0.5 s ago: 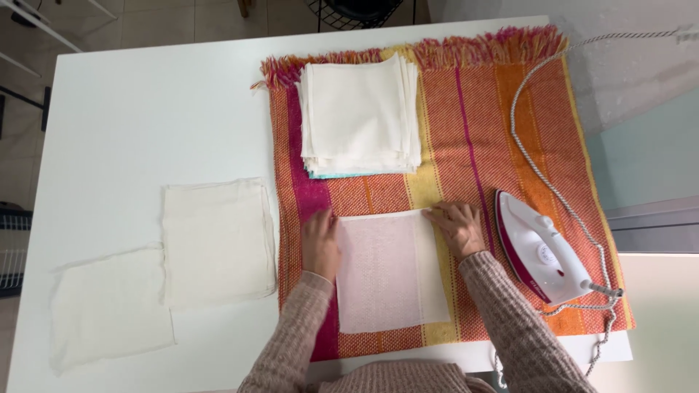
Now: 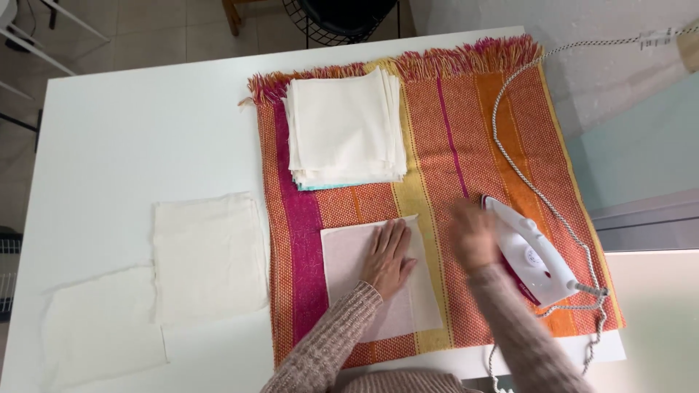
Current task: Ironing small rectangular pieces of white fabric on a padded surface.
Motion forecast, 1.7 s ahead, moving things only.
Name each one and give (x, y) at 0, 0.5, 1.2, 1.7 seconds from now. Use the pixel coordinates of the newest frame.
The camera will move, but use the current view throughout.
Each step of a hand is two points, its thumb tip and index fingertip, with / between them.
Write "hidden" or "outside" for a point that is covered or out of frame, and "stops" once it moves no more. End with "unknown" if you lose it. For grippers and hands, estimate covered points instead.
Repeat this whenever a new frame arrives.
white and magenta clothes iron: (528, 253) (507, 225) (457, 203) (435, 208)
left hand: (416, 262)/(409, 229) (416, 253)/(406, 221) (411, 254)/(405, 223) (346, 238)/(348, 221)
right hand: (453, 219)/(451, 209) (504, 216)/(516, 209) (461, 214)/(464, 196) (440, 220)/(444, 201)

